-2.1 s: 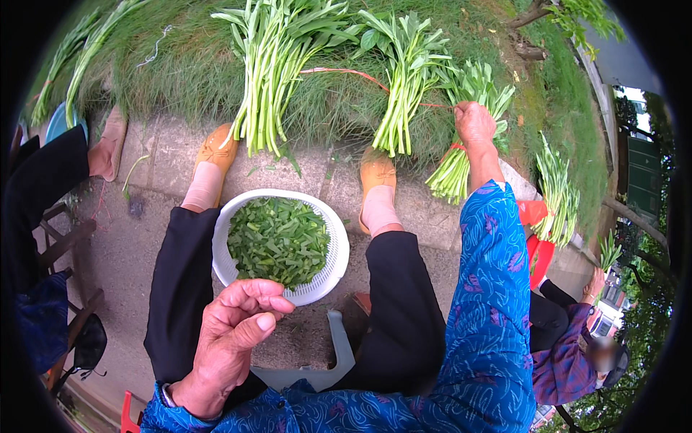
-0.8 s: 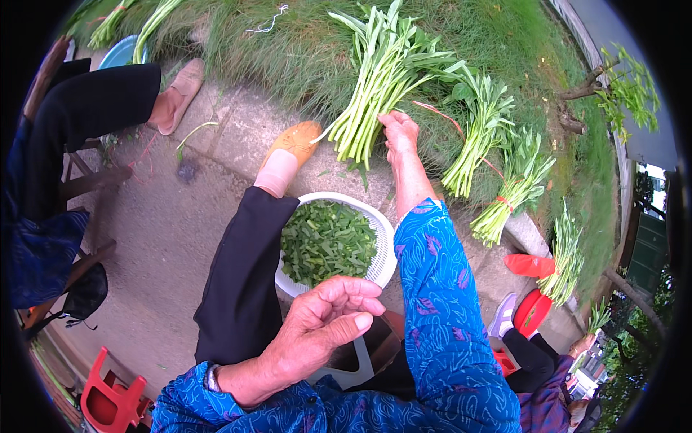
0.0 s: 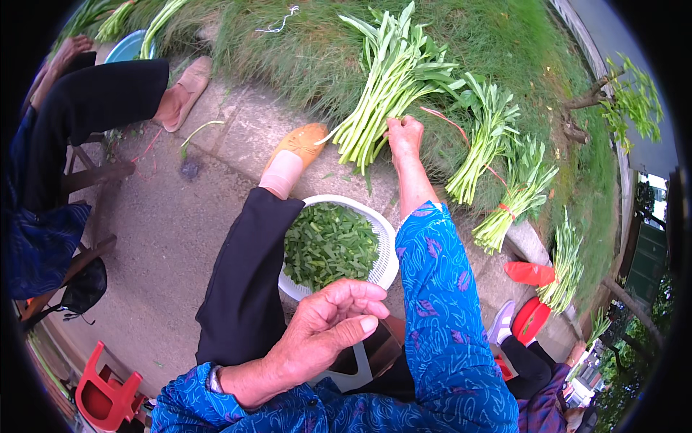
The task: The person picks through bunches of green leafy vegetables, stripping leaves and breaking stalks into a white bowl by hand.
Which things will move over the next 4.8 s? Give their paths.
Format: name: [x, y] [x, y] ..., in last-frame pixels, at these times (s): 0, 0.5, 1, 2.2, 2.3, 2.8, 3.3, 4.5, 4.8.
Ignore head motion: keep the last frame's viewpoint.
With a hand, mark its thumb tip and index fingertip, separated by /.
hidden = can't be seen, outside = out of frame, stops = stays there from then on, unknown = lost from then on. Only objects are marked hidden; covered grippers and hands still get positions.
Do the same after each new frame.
small bunch of leafy green stalks: [409, 100] [417, 104] [415, 110] [412, 110] [412, 111] [419, 111] [345, 276] outside outside
left hand: [374, 322]/[382, 296] [368, 323]/[379, 297] [366, 326]/[379, 300] [365, 326]/[378, 300] [365, 324]/[376, 298] [337, 275]/[344, 251] [341, 354]/[355, 303] outside outside
right hand: [390, 118]/[389, 122] [404, 121]/[407, 127] [397, 122]/[402, 127] [393, 125]/[399, 123] [400, 120]/[402, 117] [407, 139]/[404, 129] [346, 339]/[338, 301] [407, 430]/[441, 419] unknown

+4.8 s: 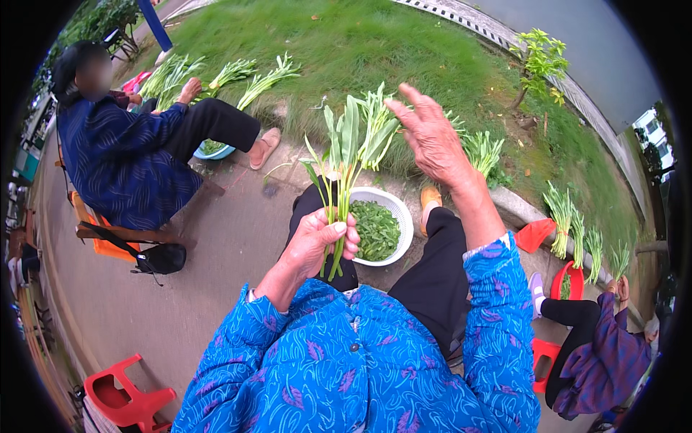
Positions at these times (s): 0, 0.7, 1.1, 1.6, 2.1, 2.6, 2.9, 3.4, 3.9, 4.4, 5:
small bunch of leafy green stalks: [343, 184] [332, 206] [330, 213] [353, 239] [350, 241] [344, 242] [348, 246] [348, 250] [347, 249] [351, 251] [338, 233]
left hand: [344, 223]/[351, 221] [322, 245]/[327, 245] [319, 253]/[325, 253] [324, 276]/[331, 276] [325, 277]/[332, 278] [322, 276]/[327, 278] [325, 278]/[329, 281] [326, 281]/[330, 282] [325, 278]/[330, 281] [327, 280]/[332, 284] [318, 266]/[322, 268]
right hand: [413, 133]/[396, 105] [396, 218]/[392, 213] [399, 210]/[402, 214] [392, 181]/[377, 153] [384, 191]/[383, 189] [434, 188]/[429, 179] [386, 179]/[379, 178] [359, 208]/[359, 206] [403, 211]/[407, 200] [375, 192]/[359, 174] [410, 173]/[406, 179]

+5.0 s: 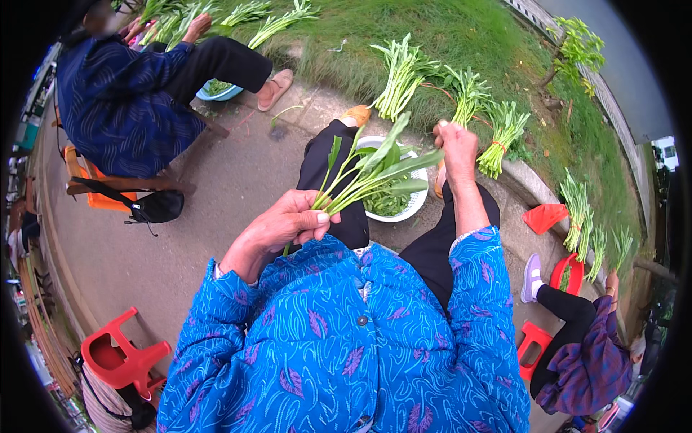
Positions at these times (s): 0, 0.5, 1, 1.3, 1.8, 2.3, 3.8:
small bunch of leafy green stalks: [355, 184] [348, 183] [353, 188] [328, 162] [278, 141] [279, 136] [326, 126]
left hand: [328, 220]/[333, 222] [322, 219]/[329, 222] [324, 221]/[329, 225] [314, 194]/[322, 197] [277, 129]/[286, 124] [273, 126]/[284, 121] [323, 147]/[340, 142]
right hand: [437, 127]/[431, 132] [437, 146]/[436, 139] [414, 134]/[410, 128] [444, 118]/[435, 116] [418, 162]/[417, 163] [419, 169]/[429, 148] [400, 158]/[395, 152]

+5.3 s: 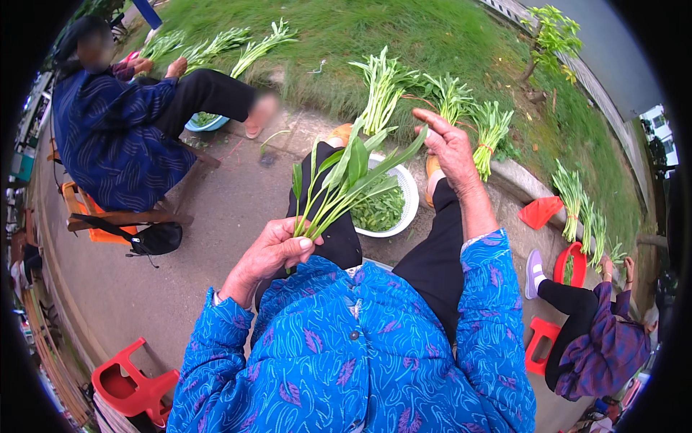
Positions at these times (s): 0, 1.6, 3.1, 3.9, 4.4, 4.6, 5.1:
small bunch of leafy green stalks: [333, 197] [299, 188] [272, 167] [249, 163] [259, 159] [265, 159] [266, 154]
left hand: [312, 242]/[319, 243] [295, 214]/[303, 214] [271, 157]/[277, 152] [252, 154]/[258, 149] [256, 147]/[262, 143] [263, 143]/[267, 141] [273, 141]/[276, 139]
right hand: [417, 137]/[412, 117] [413, 148]/[414, 151] [338, 217]/[336, 210] [379, 193]/[377, 197] [353, 207]/[353, 197] [334, 213]/[334, 203] [343, 203]/[345, 203]

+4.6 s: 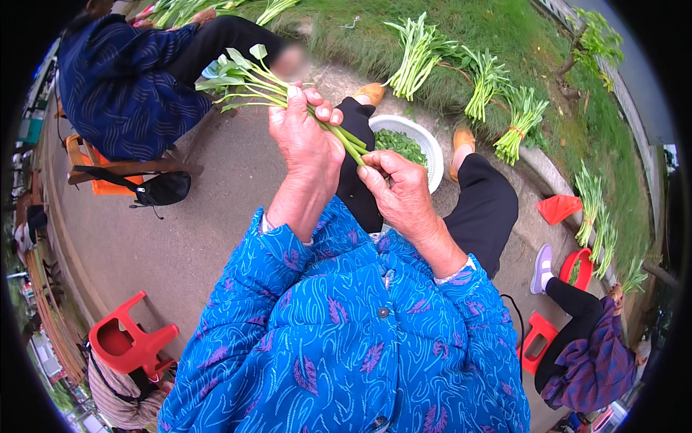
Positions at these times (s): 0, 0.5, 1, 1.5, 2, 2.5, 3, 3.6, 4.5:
small bunch of leafy green stalks: [292, 104] [294, 98] [281, 99] [288, 102] [276, 106] [282, 102] [312, 102] [332, 102] [352, 119]
left hand: [291, 86]/[295, 85] [304, 83]/[308, 82] [269, 77]/[278, 72] [275, 81]/[286, 81] [270, 80]/[278, 83] [272, 85]/[282, 83] [324, 98]/[331, 95] [355, 108]/[354, 98] [361, 108]/[362, 99]
right hand: [364, 171]/[365, 160] [375, 162]/[377, 162] [412, 156]/[409, 165] [399, 155]/[396, 160] [416, 169]/[413, 160] [421, 174]/[424, 152] [361, 156]/[364, 151] [383, 165]/[373, 180] [411, 150]/[377, 166]

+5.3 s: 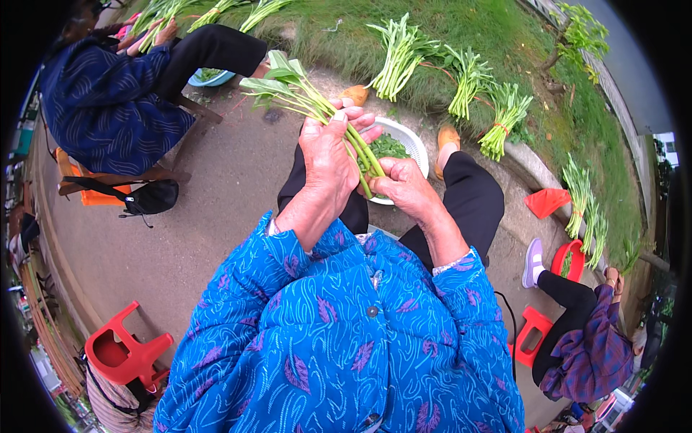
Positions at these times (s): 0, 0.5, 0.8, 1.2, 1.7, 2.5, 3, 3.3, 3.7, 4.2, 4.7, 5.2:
small bunch of leafy green stalks: [327, 117] [327, 118] [330, 122] [336, 128] [417, 123] [482, 92] [480, 97] [477, 97] hidden hidden hidden hidden
left hand: [343, 111]/[337, 102] [339, 109]/[331, 101] [346, 116]/[333, 107] [353, 126]/[339, 114] [412, 130]/[415, 138] [433, 138]/[435, 135] [429, 131]/[431, 130] [429, 130]/[431, 129] [432, 135]/[435, 133] [430, 125]/[433, 124] [426, 121]/[429, 119] [425, 119]/[429, 118]
right hand: [368, 182]/[361, 182] [378, 165]/[361, 168] [379, 159]/[361, 162] [368, 168]/[363, 182] [433, 158]/[423, 168] [482, 101]/[476, 102] [469, 111]/[468, 113] [468, 112]/[468, 116] [472, 121]/[476, 125] [406, 103]/[406, 104] [403, 89]/[402, 91] [405, 86]/[404, 88]

